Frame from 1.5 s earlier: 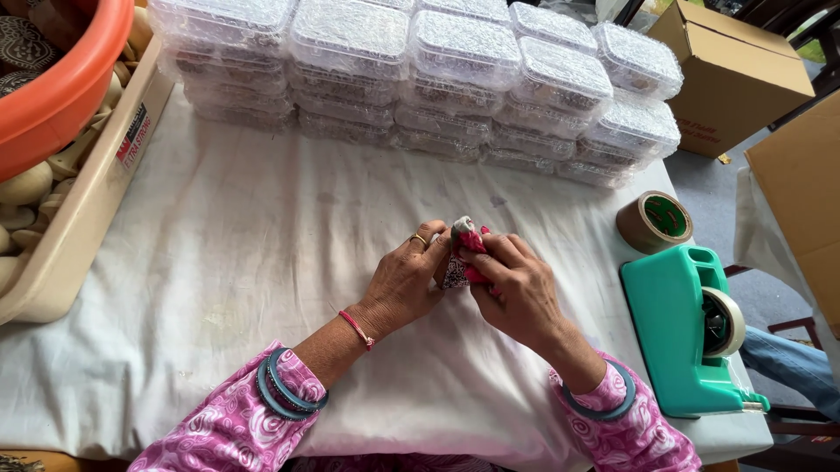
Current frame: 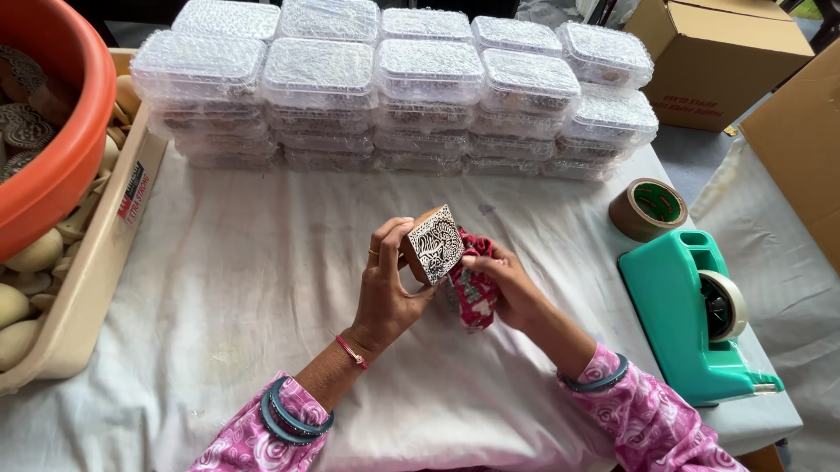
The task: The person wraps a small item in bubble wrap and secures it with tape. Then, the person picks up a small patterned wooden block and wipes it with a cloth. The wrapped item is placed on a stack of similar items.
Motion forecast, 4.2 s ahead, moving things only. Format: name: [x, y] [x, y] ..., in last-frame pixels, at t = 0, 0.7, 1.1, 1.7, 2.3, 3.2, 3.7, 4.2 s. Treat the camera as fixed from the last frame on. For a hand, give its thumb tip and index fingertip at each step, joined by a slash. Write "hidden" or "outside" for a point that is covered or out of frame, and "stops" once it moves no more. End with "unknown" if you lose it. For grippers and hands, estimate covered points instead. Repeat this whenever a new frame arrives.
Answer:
square carved wooden printing block: [433, 244] [444, 269] [435, 252] [439, 266] [433, 252] stops
red floral cloth: [475, 282] [487, 266] [478, 280] [483, 270] [465, 298] [478, 281] [453, 271] [446, 272]
left hand: [445, 279]/[413, 222] [436, 268]/[429, 224] [428, 258]/[422, 227] [430, 260]/[432, 234] [415, 247]/[412, 222] [424, 260]/[402, 210] [421, 259]/[397, 211] [424, 266]/[406, 213]
right hand: [467, 259]/[458, 243] [473, 259]/[472, 235] [463, 262]/[456, 255] [470, 255]/[468, 242] [444, 284]/[439, 270] [455, 274]/[461, 276] [452, 286]/[449, 255] [454, 294]/[451, 281]

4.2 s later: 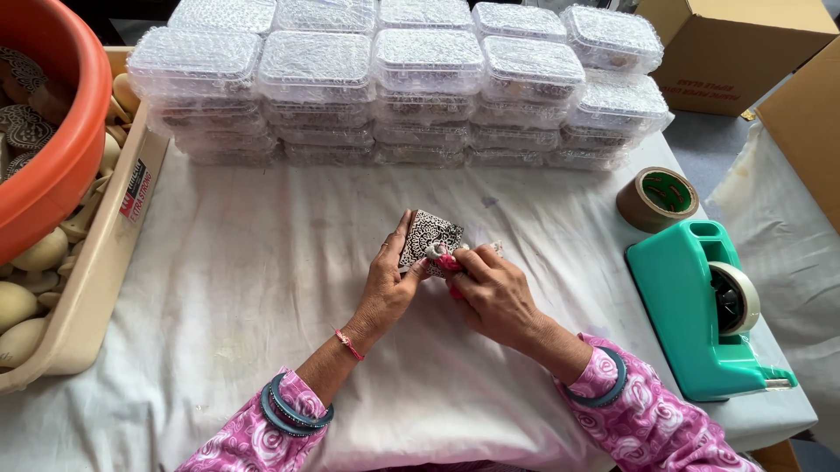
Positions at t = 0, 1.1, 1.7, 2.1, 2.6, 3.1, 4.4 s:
square carved wooden printing block: [430, 243] [445, 266] [444, 270] [445, 273] [441, 271] [449, 263] [451, 273]
red floral cloth: [449, 266] [477, 236] [460, 244] [460, 242] [444, 262] [436, 286] [506, 231]
left hand: [426, 259]/[407, 207] [435, 266]/[435, 240] [437, 270]/[436, 238] [451, 309]/[428, 228] [452, 308]/[419, 217] [453, 300]/[417, 216] [448, 307]/[435, 246]
right hand: [457, 288]/[454, 274] [468, 257]/[468, 217] [474, 267]/[460, 247] [475, 269]/[460, 246] [458, 285]/[444, 260] [448, 316]/[426, 294] [514, 255]/[506, 237]

